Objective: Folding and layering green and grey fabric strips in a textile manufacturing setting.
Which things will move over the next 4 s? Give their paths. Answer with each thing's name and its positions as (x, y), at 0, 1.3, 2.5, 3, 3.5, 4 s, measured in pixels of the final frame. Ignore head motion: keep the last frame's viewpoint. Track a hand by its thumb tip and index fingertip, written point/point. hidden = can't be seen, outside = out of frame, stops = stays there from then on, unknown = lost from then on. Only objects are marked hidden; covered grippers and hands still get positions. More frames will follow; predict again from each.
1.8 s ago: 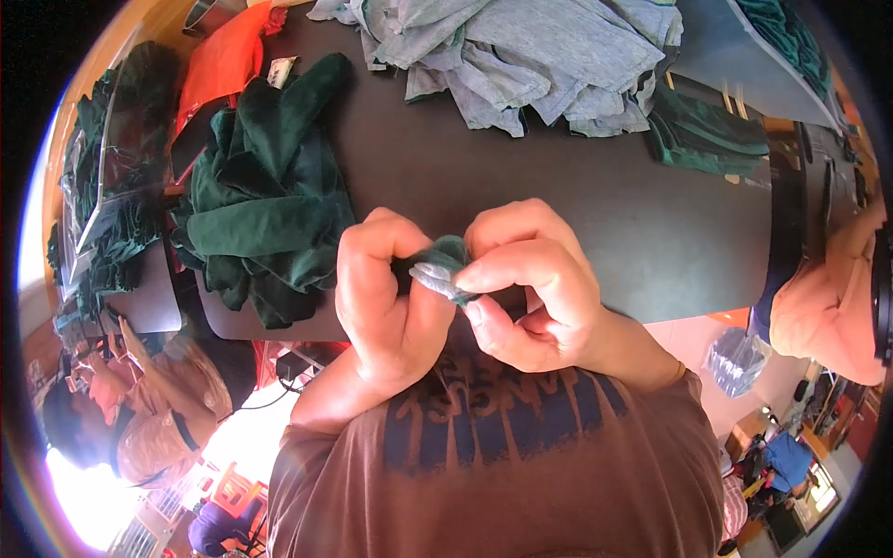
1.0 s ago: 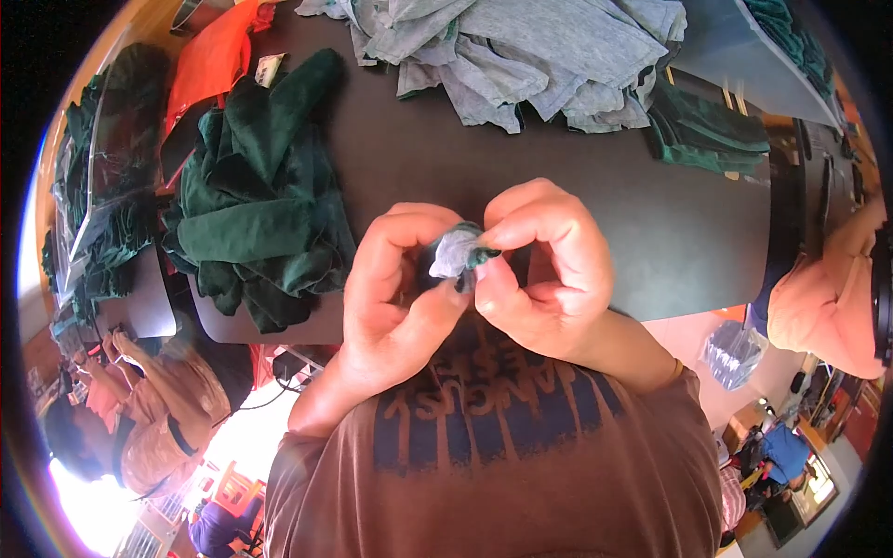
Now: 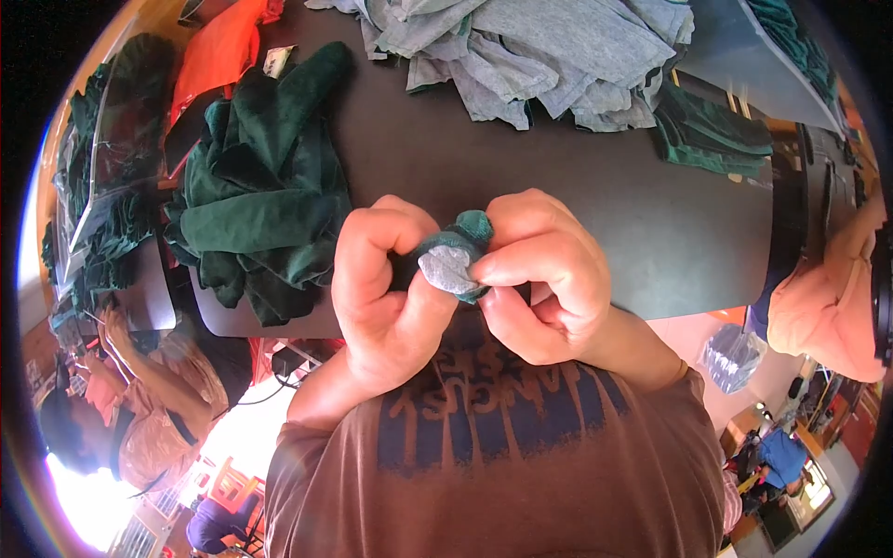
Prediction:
green velvet fabric strip with grey backing: (452, 261) (469, 294) (405, 267) (393, 279) (283, 222) (283, 222)
left hand: (459, 258)/(423, 249) (423, 253)/(442, 202) (305, 216)/(333, 199) (264, 259)/(287, 238) (131, 227)/(112, 197) (262, 181)/(225, 143)
right hand: (483, 285)/(490, 276) (471, 285)/(459, 257) (480, 309)/(439, 322) (443, 331)/(440, 308) (429, 323)/(436, 305) (436, 340)/(436, 319)

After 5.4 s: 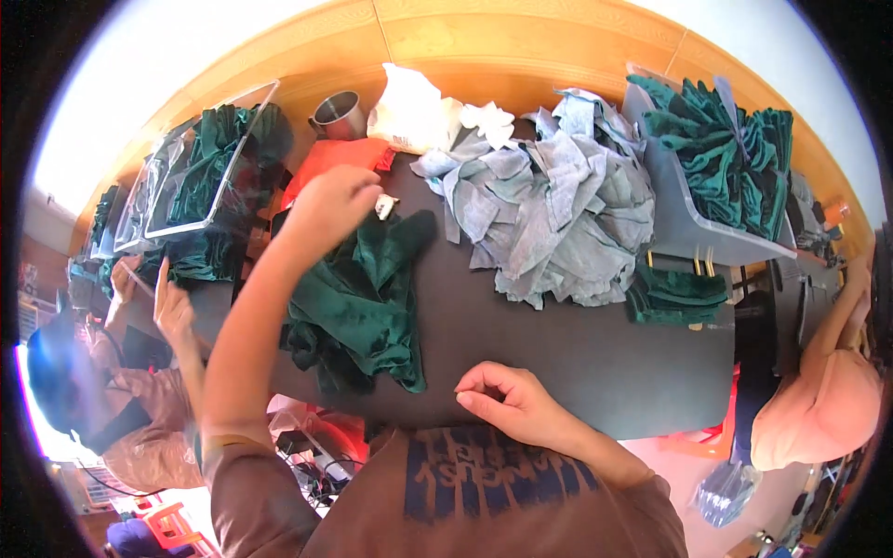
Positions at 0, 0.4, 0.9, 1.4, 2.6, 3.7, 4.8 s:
stainless steel mug: (339, 117) (339, 117) (337, 118) (345, 119) (325, 268) (297, 367) (298, 382)
left hand: (372, 192)/(369, 184) (305, 140)/(299, 128) (316, 129)/(317, 122) (319, 131)/(319, 139) (254, 230)/(267, 208) (197, 231)/(215, 205) (202, 214)/(225, 186)
right hand: (463, 401)/(465, 397) (461, 392)/(461, 389) (736, 343)/(740, 298) unknown

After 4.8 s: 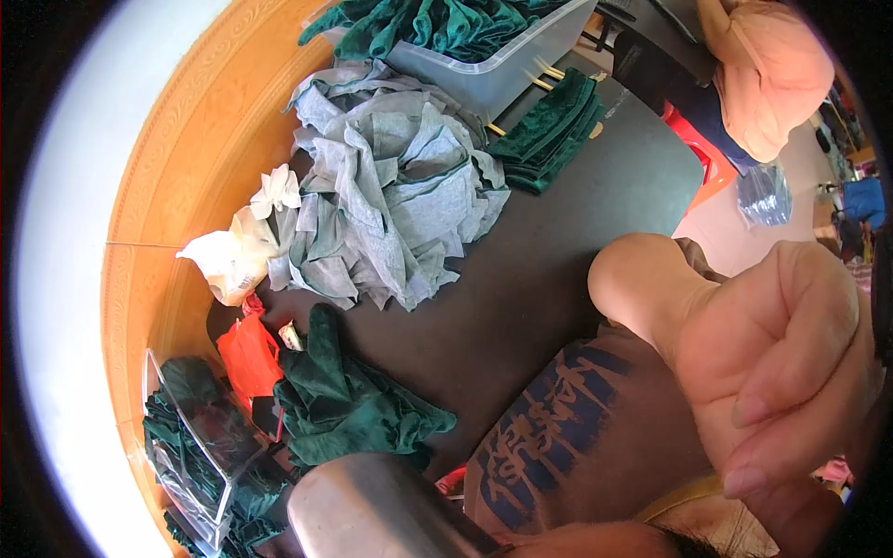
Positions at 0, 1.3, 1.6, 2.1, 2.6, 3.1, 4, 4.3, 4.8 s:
stainless steel mug: (377, 513) (199, 326) (204, 317) (201, 321) (193, 338) stops
grey-backed green velvet fabric strip: hidden hidden hidden (258, 323) (271, 351) (260, 400) (213, 484) (215, 392) (233, 341)
left hand: (217, 495)/(204, 463) (189, 354)/(197, 361) (197, 340)/(205, 347) (202, 337)/(201, 335) (298, 275)/(294, 278) (282, 258)/(282, 265) (262, 373)/(249, 353) (289, 356)/(283, 335) (284, 331)/(280, 329)
right hand: (823, 494)/(826, 497) (867, 294)/(867, 249) unknown

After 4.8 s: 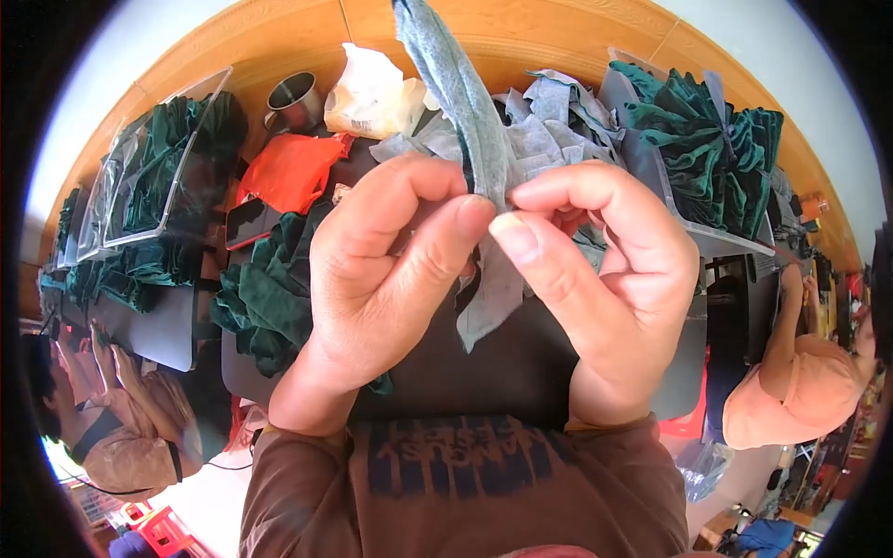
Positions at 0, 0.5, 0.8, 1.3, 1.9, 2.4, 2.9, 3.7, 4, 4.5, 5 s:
grey-backed green velvet fabric strip: (486, 174) (486, 187) (488, 231) (523, 214) (495, 205) (533, 186) (493, 204) (484, 167) (493, 157) (526, 132) (559, 113)
left hand: (475, 212)/(469, 206) (464, 225)/(461, 214) (468, 237)/(465, 234) (482, 179)/(498, 174) (460, 196)/(459, 186) (498, 241)/(492, 216) (463, 195)/(469, 185) (454, 203)/(449, 187) (459, 202)/(452, 194) (472, 206)/(497, 166) (528, 280)/(527, 151)
right hand: (519, 229)/(529, 206) (510, 220)/(526, 212) (505, 246)/(521, 239) (555, 207)/(557, 210) (528, 215)/(523, 212) (525, 227)/(554, 211) (557, 197)/(535, 195) (502, 213)/(513, 210) (509, 211)/(519, 211) (528, 177)/(538, 183) (550, 176)/(555, 172)

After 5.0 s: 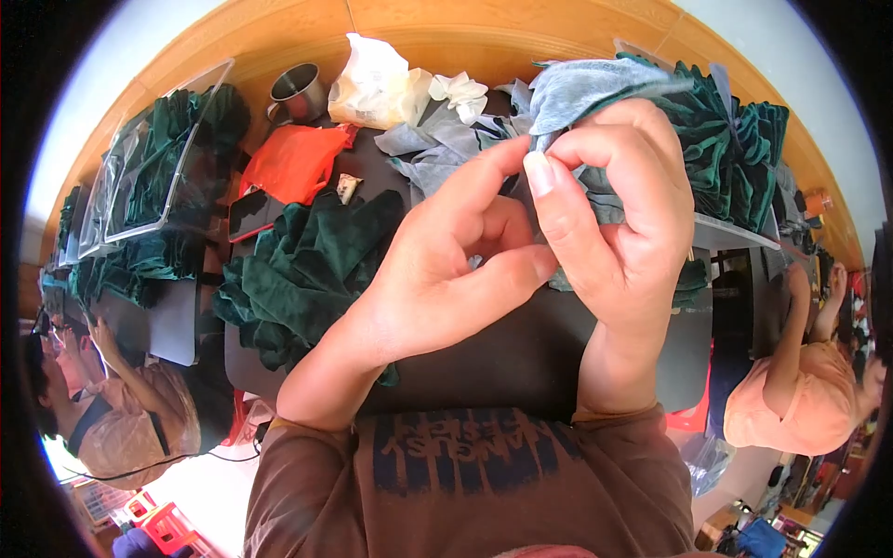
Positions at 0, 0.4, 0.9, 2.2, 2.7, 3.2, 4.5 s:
grey-backed green velvet fabric strip: (572, 95) (521, 89) (516, 119) (530, 124) (535, 145) (487, 182) (446, 200)
left hand: (538, 266)/(537, 136) (524, 283)/(539, 128) (536, 286)/(494, 134) (447, 172)/(508, 139) (493, 202)/(532, 143) (511, 233)/(505, 150) (453, 243)/(486, 197)
right hand: (561, 160)/(567, 156) (582, 126)/(559, 130) (484, 222)/(512, 235) (526, 156)/(464, 135) (517, 165)/(471, 137) (451, 219)/(435, 159) (492, 224)/(482, 185)

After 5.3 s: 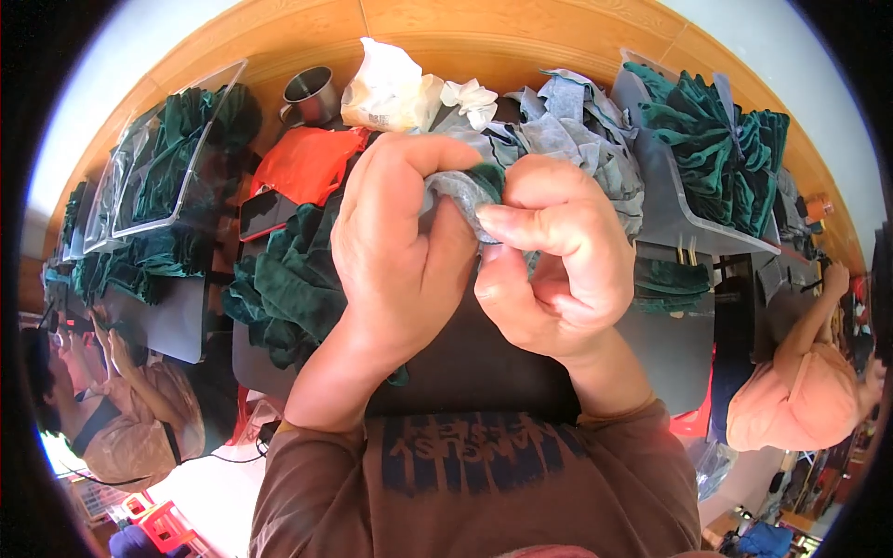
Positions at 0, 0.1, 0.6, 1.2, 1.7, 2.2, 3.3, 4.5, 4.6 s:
grey-backed green velvet fabric strip: (467, 193) (467, 191) (471, 186) (543, 203) (494, 192) (500, 215) (496, 231) (568, 191) (565, 195)
left hand: (456, 194)/(459, 164) (450, 188)/(450, 162) (470, 187)/(471, 156) (499, 242)/(510, 198) (458, 181)/(474, 154) (446, 203)/(470, 166) (439, 183)/(463, 132) (482, 202)/(481, 153) (483, 200)/(482, 150)
right hand: (500, 235)/(496, 218) (493, 235)/(494, 212) (494, 221)/(498, 171) (536, 212)/(585, 172) (511, 203)/(513, 160) (527, 222)/(531, 186) (543, 203)/(560, 177) (594, 145)/(549, 133) (603, 141)/(556, 126)

